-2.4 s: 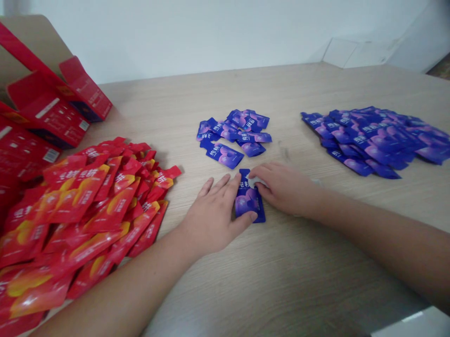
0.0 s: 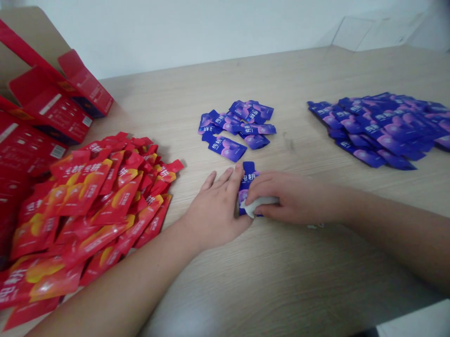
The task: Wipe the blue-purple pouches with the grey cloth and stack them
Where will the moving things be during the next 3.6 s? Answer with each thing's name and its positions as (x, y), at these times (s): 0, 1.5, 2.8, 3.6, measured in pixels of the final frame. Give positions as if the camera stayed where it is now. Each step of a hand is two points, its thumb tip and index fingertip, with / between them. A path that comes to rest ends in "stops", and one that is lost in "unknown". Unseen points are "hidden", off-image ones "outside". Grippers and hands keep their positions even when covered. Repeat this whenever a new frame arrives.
grey cloth: (260, 203) (277, 163) (258, 180) (256, 193)
left hand: (249, 216)/(245, 170) (260, 234)/(252, 177) (259, 215)/(247, 168) (256, 222)/(248, 170)
right hand: (257, 212)/(248, 214) (264, 167)/(263, 158) (250, 183)/(247, 181) (250, 198)/(248, 196)

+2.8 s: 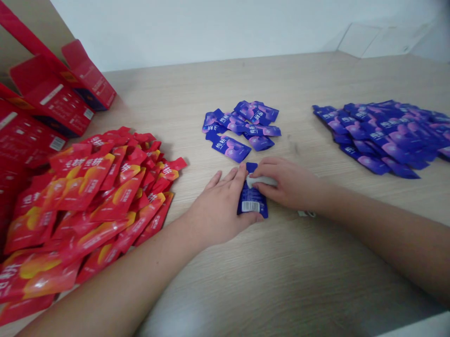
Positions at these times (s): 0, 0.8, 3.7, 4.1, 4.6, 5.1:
grey cloth: (262, 182) (260, 194) (300, 188) stops
blue-purple pouch: hidden hidden hidden hidden (248, 111) (265, 100)
left hand: (261, 217)/(251, 169) (259, 224)/(253, 171) (278, 238)/(286, 203) stops
right hand: (254, 184)/(250, 182) (253, 200)/(252, 197) unknown

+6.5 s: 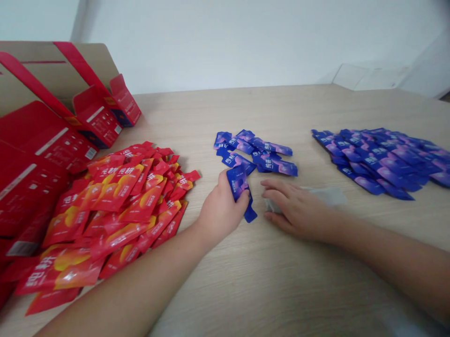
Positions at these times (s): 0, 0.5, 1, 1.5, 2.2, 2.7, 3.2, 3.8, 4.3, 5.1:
grey cloth: (320, 197) (291, 203) (281, 191) (284, 178) (281, 188) (280, 200) (274, 214) (262, 218) (264, 191) (265, 199)
blue-purple pouch: (241, 190) (256, 195) (253, 187) (258, 200) (265, 220) (265, 219) (263, 221) (257, 217) (261, 208) (263, 208)
left hand: (244, 190)/(235, 179) (243, 206)/(250, 186) (245, 203)/(254, 183) (249, 207)/(260, 206) (274, 234)/(265, 205) (263, 239)/(268, 180) (272, 250)/(268, 184) (268, 241)/(265, 180) (268, 232)/(257, 176) (266, 229)/(255, 180)
right hand: (265, 218)/(256, 195) (289, 212)/(276, 188) (277, 198)/(270, 187) (283, 184)/(277, 173) (278, 194)/(272, 185) (277, 205)/(266, 196) (272, 228)/(262, 220) (261, 223)/(257, 228) (261, 193)/(253, 192) (261, 202)/(259, 203)

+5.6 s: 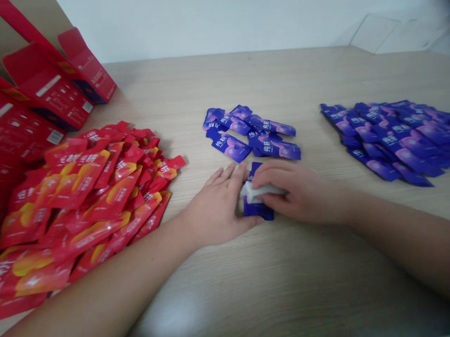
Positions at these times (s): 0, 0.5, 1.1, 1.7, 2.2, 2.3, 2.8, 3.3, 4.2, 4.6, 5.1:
grey cloth: (264, 191) (259, 182) (263, 214) (269, 167) (260, 195) (260, 184) (266, 202) (264, 177) (257, 179) (256, 177) (265, 178)
blue-purple pouch: (258, 198) (258, 197) (256, 187) (259, 194) (258, 197) (259, 197) (255, 191) (259, 195) stops
left hand: (262, 220)/(250, 167) (261, 219)/(249, 169) (251, 219)/(253, 170) (260, 218)/(253, 172) (261, 218)/(252, 170) (261, 217)/(250, 168) (260, 217)/(253, 172) (263, 216)/(250, 167) (262, 215)/(251, 169) (261, 216)/(251, 170) (262, 202)/(252, 169)
right hand: (261, 194)/(254, 191) (256, 185)/(249, 184) (263, 217)/(254, 217) (264, 170)/(261, 168) (256, 198)/(248, 196) (256, 188)/(248, 186) (261, 204)/(253, 200) (258, 182)/(251, 178) (257, 186)/(250, 181) (262, 185)/(256, 182) (261, 182)/(249, 175)

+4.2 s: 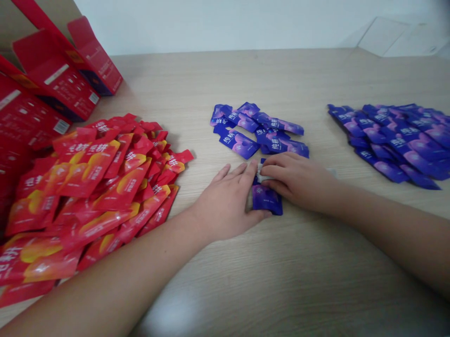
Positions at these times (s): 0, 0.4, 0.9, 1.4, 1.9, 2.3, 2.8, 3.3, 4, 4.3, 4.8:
grey cloth: (264, 176) (263, 174) (272, 175) (271, 169) (270, 169) (275, 167) (269, 190) (280, 194) (277, 187) (278, 191) (265, 200)
blue-purple pouch: (266, 194) (266, 193) (266, 193) (273, 195) (273, 196) (276, 201) (271, 201) (277, 209) (268, 196) (268, 196) (263, 191)
left hand: (269, 212)/(259, 166) (268, 212)/(259, 166) (270, 198)/(259, 166) (277, 226)/(278, 197) (299, 266)/(287, 224) (283, 226)/(262, 172) (278, 224)/(264, 166) (281, 228)/(273, 165) (274, 219)/(267, 166) stops
right hand: (265, 182)/(257, 178) (269, 182)/(263, 179) (268, 179)/(256, 171) (267, 171)/(262, 168) (267, 172)/(262, 169) (273, 174)/(267, 166) (269, 196)/(264, 197) (274, 204)/(271, 205) (275, 191)/(271, 188) (281, 193)/(273, 194) (272, 202)/(270, 205)

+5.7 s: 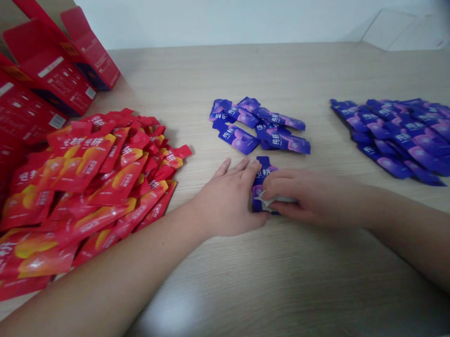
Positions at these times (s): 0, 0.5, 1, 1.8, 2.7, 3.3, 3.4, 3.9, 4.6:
grey cloth: (273, 199) (288, 154) (292, 152) (263, 198) (266, 204) (264, 178) (263, 177) (264, 177) (260, 199)
blue-purple pouch: (264, 186) (265, 176) (260, 177) (264, 213) (260, 195) (263, 199) (262, 198) (264, 196) (260, 186)
left hand: (268, 215)/(265, 167) (268, 217)/(272, 203) (258, 190)/(253, 186) (265, 213)/(257, 163) (271, 231)/(262, 158) (273, 229)/(261, 159) (274, 229)/(260, 158) (276, 222)/(259, 160) (270, 220)/(258, 162)
right hand: (274, 205)/(270, 208) (278, 154)/(277, 149) (282, 157)/(285, 146) (264, 206)/(260, 208) (260, 208)/(255, 209) (262, 187)/(265, 188) (264, 188)/(263, 188) (268, 187)/(262, 186) (268, 205)/(267, 210)

